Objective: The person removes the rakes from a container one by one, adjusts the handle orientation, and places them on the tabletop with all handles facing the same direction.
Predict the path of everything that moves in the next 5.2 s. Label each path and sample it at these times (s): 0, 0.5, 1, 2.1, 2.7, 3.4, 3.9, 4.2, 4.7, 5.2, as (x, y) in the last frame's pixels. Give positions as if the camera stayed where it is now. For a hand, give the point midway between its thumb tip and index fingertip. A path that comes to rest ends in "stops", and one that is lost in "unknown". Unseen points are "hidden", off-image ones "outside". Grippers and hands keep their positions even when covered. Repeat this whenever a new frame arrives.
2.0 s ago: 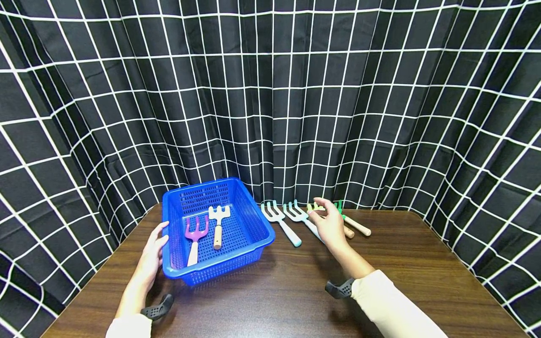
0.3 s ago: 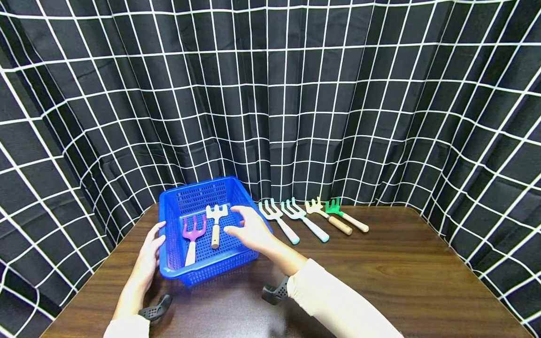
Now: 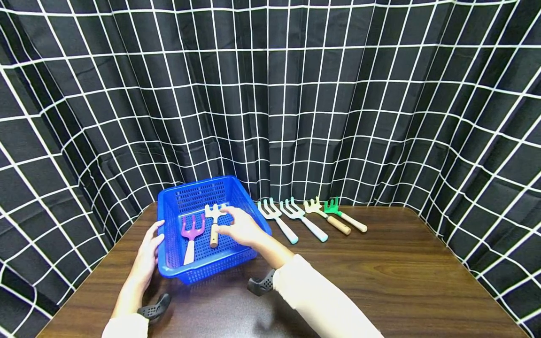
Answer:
pale green rake with wooden handle: (215, 223) (215, 223) (215, 223) (212, 223) (212, 219) (214, 219) (221, 218) (223, 218) (226, 214) (226, 204)
right hand: (222, 219) (213, 225) (211, 239) (212, 249) (214, 238) (218, 222) (223, 213) (228, 210) (236, 207) (238, 201)

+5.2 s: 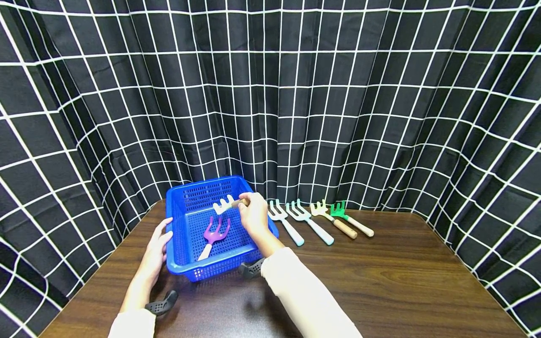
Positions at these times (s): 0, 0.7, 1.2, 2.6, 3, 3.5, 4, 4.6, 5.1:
pale green rake with wooden handle: (234, 204) (246, 200) (257, 202) (317, 202) (339, 202) (361, 204) (374, 211) (379, 220) (380, 222)
right hand: (246, 201) (264, 195) (280, 194) (343, 202) (366, 205) (389, 208) (402, 216) (408, 226) (411, 234)

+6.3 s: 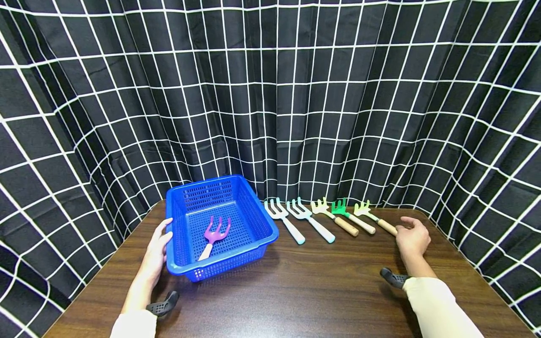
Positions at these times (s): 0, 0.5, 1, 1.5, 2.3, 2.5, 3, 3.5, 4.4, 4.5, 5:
right hand: (407, 223) (381, 207) (339, 211) (317, 215) (283, 216) (275, 219) (258, 220) (243, 225) (223, 227) (220, 228) (212, 232)

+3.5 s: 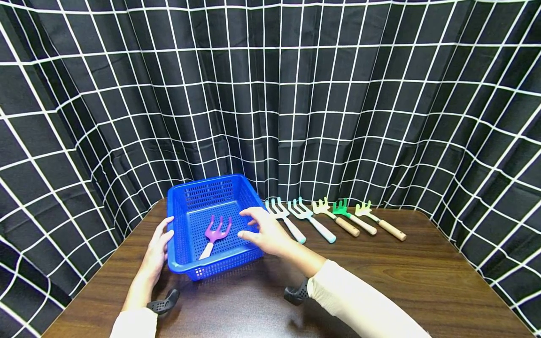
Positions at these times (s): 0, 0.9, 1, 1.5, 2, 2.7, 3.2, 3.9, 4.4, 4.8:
purple rake with pink handle: (211, 242) (211, 242) (211, 242) (211, 242) (211, 242) (212, 240) (220, 238) (224, 227) (226, 221) (223, 221)
right hand: (245, 225) (224, 226) (221, 227) (213, 231) (206, 240) (203, 250) (206, 252) (212, 231) (231, 219) (238, 214)

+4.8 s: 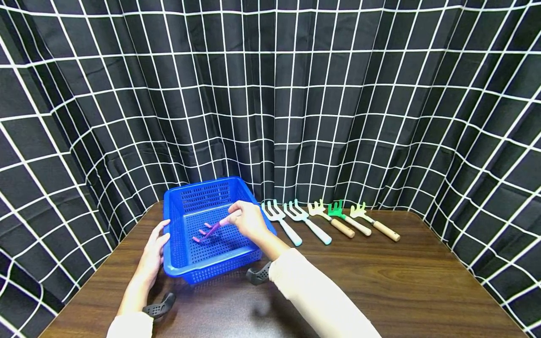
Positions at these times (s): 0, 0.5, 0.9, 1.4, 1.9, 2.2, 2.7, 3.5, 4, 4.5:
purple rake with pink handle: (220, 223) (232, 217) (246, 212) (258, 210) (270, 209) (281, 204) (305, 201) (340, 209) (361, 210) (378, 211)
right hand: (234, 216) (248, 212) (261, 207) (274, 204) (293, 202) (305, 200) (330, 199) (366, 211) (385, 212) (405, 215)

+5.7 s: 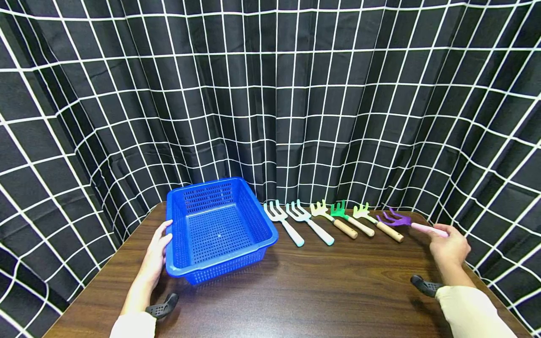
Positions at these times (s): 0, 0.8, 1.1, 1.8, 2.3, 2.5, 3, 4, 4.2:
right hand: (442, 229) (448, 241) (448, 245) (448, 248) (447, 240) (433, 234) (412, 235) (408, 235) (408, 226)

